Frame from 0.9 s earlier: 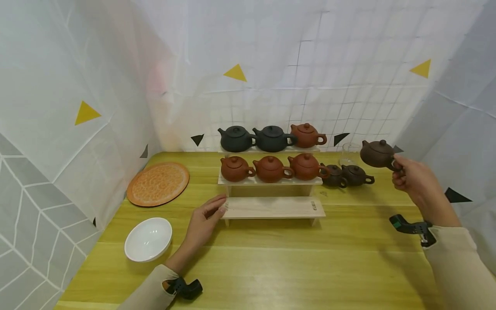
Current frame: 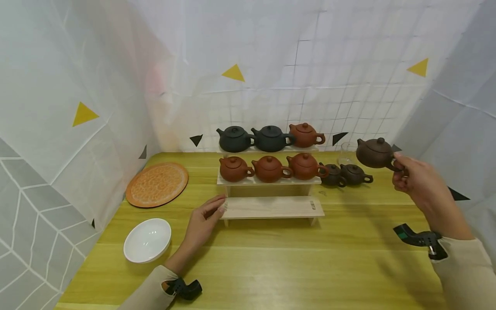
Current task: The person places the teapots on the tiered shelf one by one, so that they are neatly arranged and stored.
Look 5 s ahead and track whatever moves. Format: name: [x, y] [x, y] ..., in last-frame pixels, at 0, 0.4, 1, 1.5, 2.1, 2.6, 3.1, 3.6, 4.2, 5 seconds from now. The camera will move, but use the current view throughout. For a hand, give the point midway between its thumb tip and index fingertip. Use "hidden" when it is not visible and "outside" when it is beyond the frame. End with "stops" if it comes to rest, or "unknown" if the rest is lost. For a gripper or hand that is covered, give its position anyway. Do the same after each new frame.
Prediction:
round dark brown teapot: [374, 153] [368, 152] [351, 153] [334, 157] [310, 166] [290, 175] [273, 184] [259, 190] [245, 196] [236, 201]
right hand: [400, 162] [398, 163] [381, 163] [363, 164] [340, 172] [323, 181] [303, 188] [288, 194] [270, 201] [260, 206]

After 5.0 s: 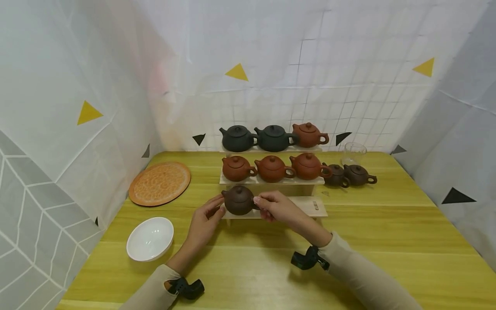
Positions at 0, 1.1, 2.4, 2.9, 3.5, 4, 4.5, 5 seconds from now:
right hand: [262, 206] [258, 208] [261, 209] [259, 211] [296, 197] [332, 186] [356, 176] [360, 174]

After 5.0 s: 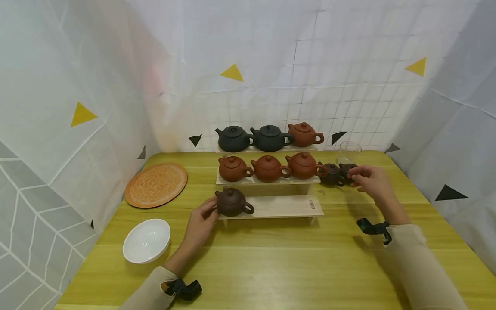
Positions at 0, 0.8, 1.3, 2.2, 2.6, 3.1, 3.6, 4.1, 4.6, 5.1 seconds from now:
tall dark brown teapot: [330, 175] [330, 175] [330, 175] [332, 174] [335, 169] [340, 161] [344, 157] [345, 154] [346, 152] [339, 154]
right hand: [355, 173] [346, 178] [345, 177] [348, 177] [351, 171] [358, 165] [364, 160] [366, 156] [370, 155] [366, 155]

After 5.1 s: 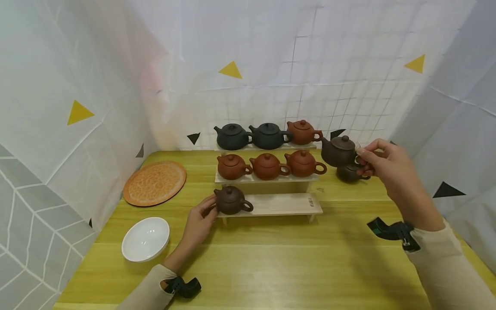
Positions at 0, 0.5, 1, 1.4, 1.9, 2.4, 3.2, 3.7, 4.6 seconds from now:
tall dark brown teapot: [339, 152] [330, 157] [318, 166] [306, 173] [298, 180] [290, 186] [278, 193] [273, 195] [268, 198]
right hand: [365, 153] [356, 157] [343, 166] [331, 173] [323, 179] [313, 186] [300, 194] [295, 196] [288, 199]

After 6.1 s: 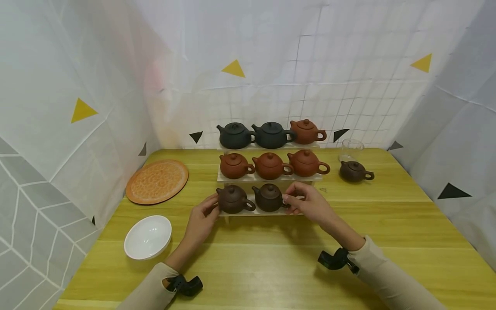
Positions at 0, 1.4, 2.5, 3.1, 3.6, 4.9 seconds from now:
right hand: [289, 198] [346, 181] [376, 171] [369, 177] [370, 177] [374, 172]

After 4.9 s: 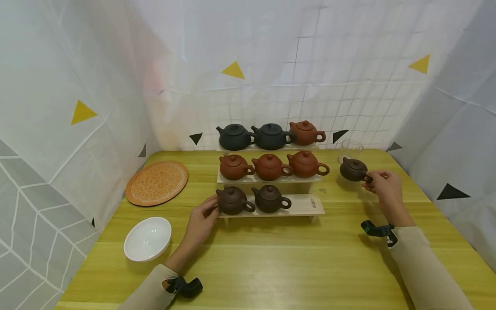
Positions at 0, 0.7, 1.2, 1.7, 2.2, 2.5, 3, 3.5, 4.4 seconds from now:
squat dark brown teapot: [353, 170] [356, 166] [356, 164] [355, 163] [353, 162] [353, 162] [350, 162] [344, 168] [329, 178]
right hand: [373, 173] [377, 169] [378, 166] [379, 163] [378, 161] [378, 161] [377, 161] [372, 166] [356, 176]

